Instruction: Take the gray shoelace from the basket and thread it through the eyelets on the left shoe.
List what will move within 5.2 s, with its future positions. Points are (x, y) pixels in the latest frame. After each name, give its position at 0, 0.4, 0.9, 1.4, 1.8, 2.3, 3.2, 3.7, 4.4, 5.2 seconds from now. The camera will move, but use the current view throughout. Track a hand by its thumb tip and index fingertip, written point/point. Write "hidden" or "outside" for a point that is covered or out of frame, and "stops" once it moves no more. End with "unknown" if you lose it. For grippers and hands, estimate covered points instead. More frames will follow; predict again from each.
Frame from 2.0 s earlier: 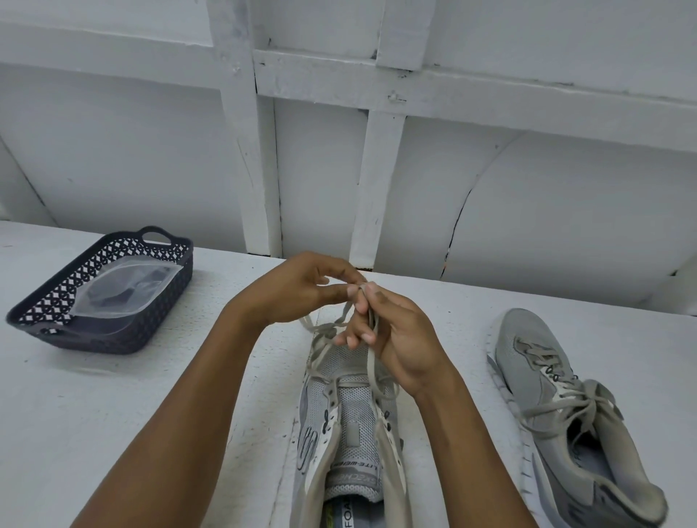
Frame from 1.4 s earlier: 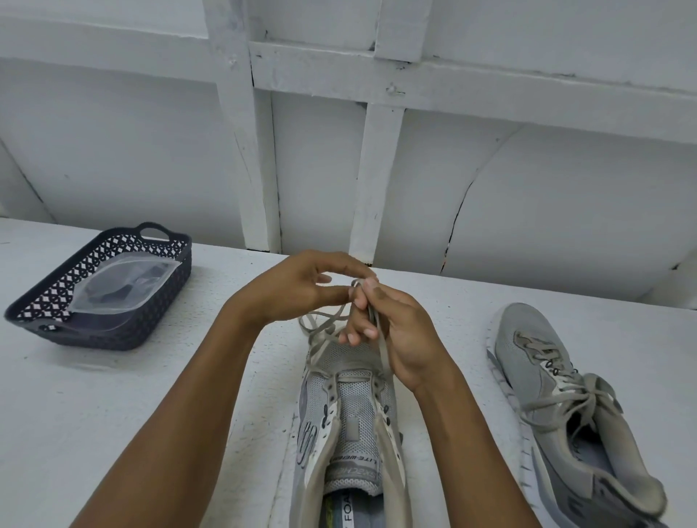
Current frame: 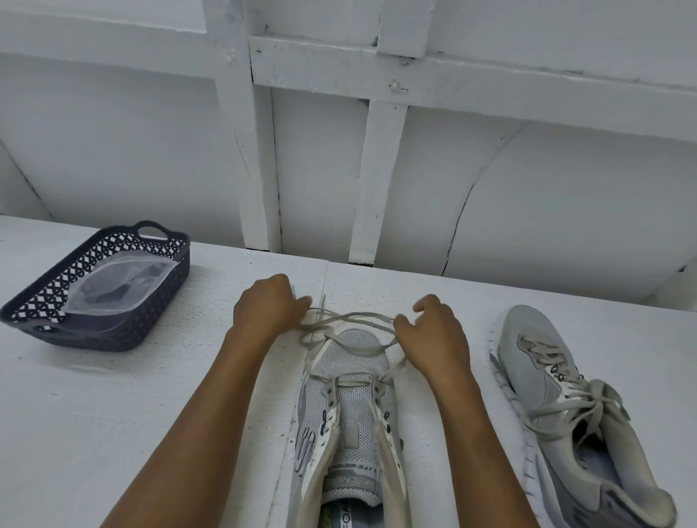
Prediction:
gray shoelace: (351, 324) (344, 338) (370, 324) (367, 331) (381, 338) (387, 326) (362, 343) (361, 341) (340, 335) (326, 333)
left hand: (306, 296)/(286, 300) (319, 293)/(316, 300) (371, 274)/(379, 277) (360, 278)/(374, 261) (311, 263)/(324, 262) (353, 277)/(364, 247) (374, 257)/(375, 261) (375, 256)/(380, 252) (332, 201)/(335, 216) (353, 267)/(358, 279)
right hand: (400, 315)/(413, 309) (363, 307)/(354, 296) (390, 273)/(374, 278) (374, 283)/(364, 296) (427, 277)/(414, 289) (416, 259)/(403, 264) (382, 260)/(366, 279) (382, 259)/(365, 291) (363, 275)/(356, 312) (361, 278)/(359, 308)

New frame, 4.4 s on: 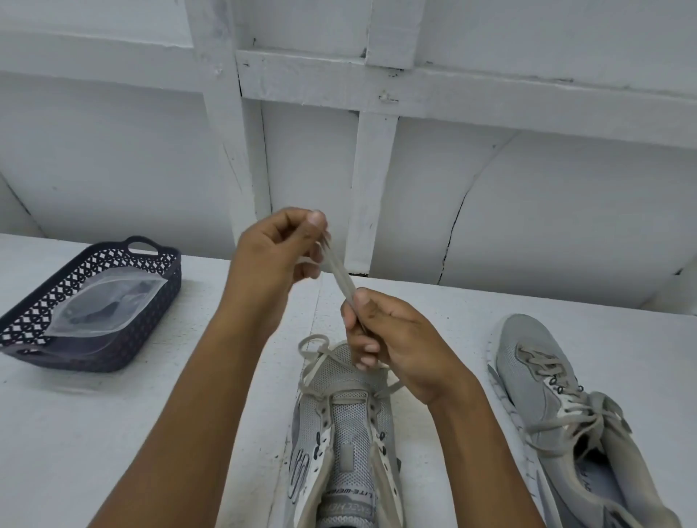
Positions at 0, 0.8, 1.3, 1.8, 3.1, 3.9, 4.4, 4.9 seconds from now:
gray shoelace: (332, 354) (320, 350) (323, 355) (345, 314) (353, 326) (351, 322) (347, 324) (356, 325)
left hand: (322, 216)/(326, 230) (346, 281)/(352, 293) (329, 284)/(346, 254) (337, 262)/(341, 273) (342, 284)/(358, 255) (338, 279)/(347, 275) (342, 280)/(351, 277) (353, 331)/(342, 342)
right hand: (355, 291)/(348, 329) (354, 293)/(352, 324) (353, 298)/(352, 327) (354, 300)/(349, 329) (348, 316)/(341, 342) (348, 318)/(334, 339) (344, 323)/(325, 341) (368, 311)/(356, 313)

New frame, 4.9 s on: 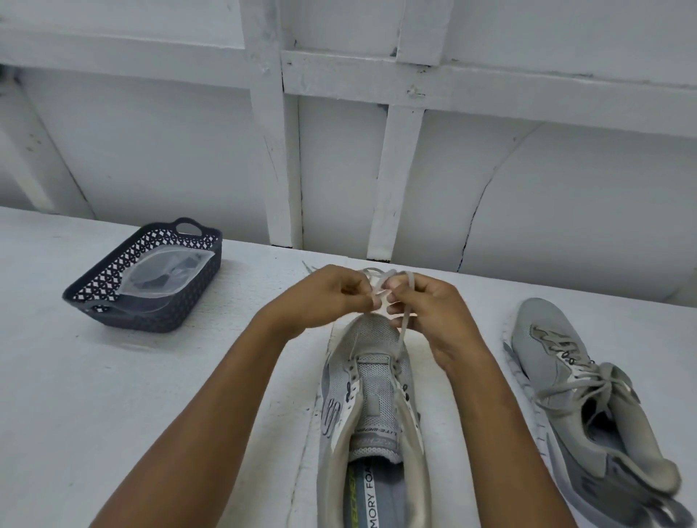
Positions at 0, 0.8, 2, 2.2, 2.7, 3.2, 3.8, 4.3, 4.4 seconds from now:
gray shoelace: (381, 296) (361, 314) (372, 362) (372, 362) (372, 356) (369, 362) (393, 365) stops
left hand: (378, 301)/(368, 311) (302, 301)/(298, 292) (310, 287)/(311, 260) (342, 300)/(341, 289) (330, 304)/(340, 302) (359, 311)/(383, 317) (379, 363)/(383, 361) (385, 369)/(384, 367) (387, 370)/(386, 368)
right hand: (393, 285)/(382, 285) (410, 311)/(410, 306) (426, 298)/(428, 296) (409, 290)/(412, 298) (392, 313)/(407, 330) (379, 369)/(399, 379) (412, 377)/(413, 379) (407, 371)/(401, 378) (401, 367)/(400, 373)

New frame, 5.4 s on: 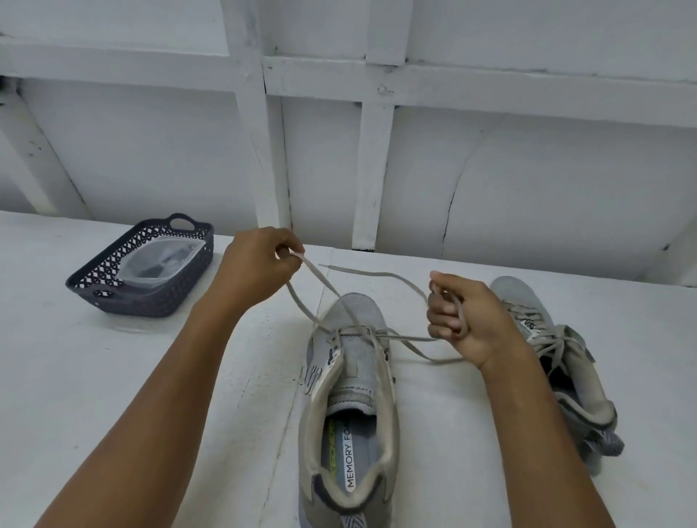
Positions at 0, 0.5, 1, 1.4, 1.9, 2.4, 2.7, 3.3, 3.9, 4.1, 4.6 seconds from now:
gray shoelace: (376, 333) (374, 331) (383, 333) (385, 336) (378, 329) (373, 327) (371, 328) (382, 339) (392, 339) (393, 341) (408, 357)
left hand: (294, 253)/(303, 250) (328, 294)/(331, 284) (370, 301)/(368, 301) (363, 305)/(362, 310) (326, 292)/(323, 299) (341, 293)/(346, 287) (351, 324)/(356, 319) (355, 314)/(336, 320) (364, 309)/(354, 315) (357, 300)/(356, 303) (359, 298)/(351, 297)
right hand: (427, 276)/(443, 290) (411, 292)/(424, 305) (390, 331)/(406, 341) (401, 324)/(410, 335) (403, 292)/(412, 306) (368, 325)/(381, 322) (368, 325)/(368, 321) (381, 322)/(394, 333) (396, 331)/(410, 337) (398, 334)/(404, 345) (398, 286)/(401, 267)

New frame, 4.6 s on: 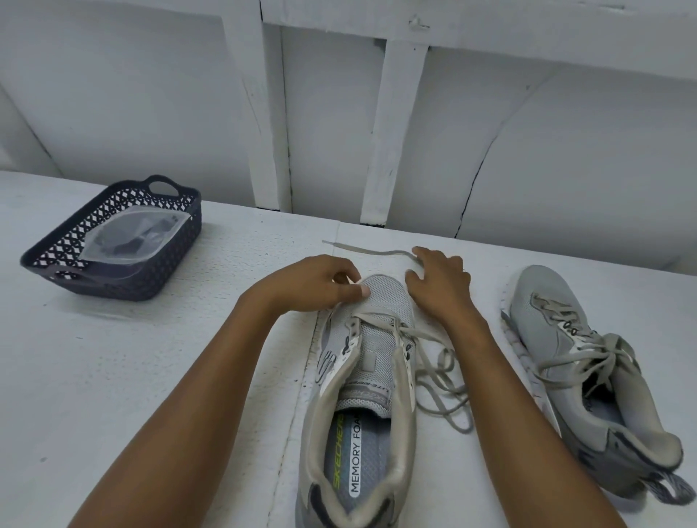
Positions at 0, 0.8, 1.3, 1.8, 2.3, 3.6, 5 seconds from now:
gray shoelace: (419, 348) (431, 349) (433, 344) (432, 345) (430, 347) (424, 360) (425, 369)
left hand: (371, 287)/(361, 284) (388, 273)/(390, 277) (396, 276)/(397, 284) (377, 278)/(373, 272) (375, 287)/(377, 275) (341, 320)/(338, 334) (347, 320)/(335, 336)
right hand: (412, 270)/(416, 248) (422, 274)/(424, 273) (431, 253)/(438, 254) (394, 273)/(383, 261) (376, 287)/(379, 287) (367, 325)/(369, 328) (359, 318)/(362, 328)

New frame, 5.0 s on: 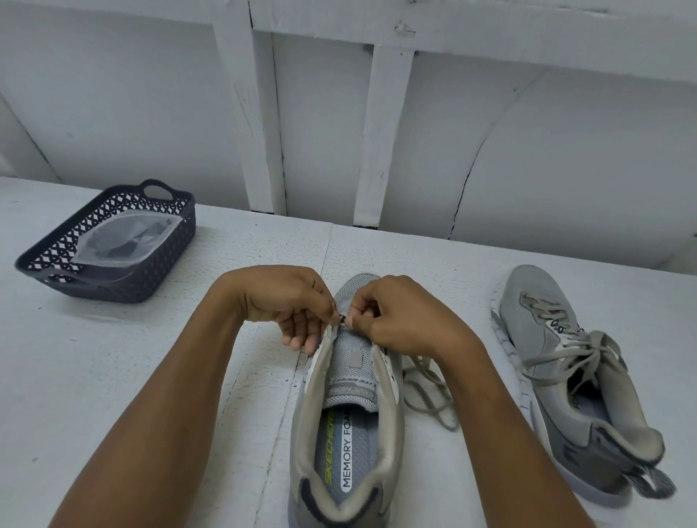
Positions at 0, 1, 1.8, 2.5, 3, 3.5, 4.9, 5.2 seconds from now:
gray shoelace: (414, 368) (392, 332) (387, 321) (377, 319) (371, 318) (367, 318) (352, 320) (356, 319)
left hand: (337, 320)/(325, 336) (306, 323)/(304, 331) (316, 275)/(298, 286) (279, 251)/(264, 260) (338, 322)/(314, 318) (344, 316)/(342, 315) (329, 326)/(324, 332) (329, 324)/(334, 320)
right hand: (349, 318)/(352, 328) (392, 341)/(402, 345) (422, 288)/(463, 309) (438, 300)/(454, 304) (397, 315)/(397, 316) (377, 315)/(378, 313) (355, 316)/(362, 318) (374, 309)/(368, 317)

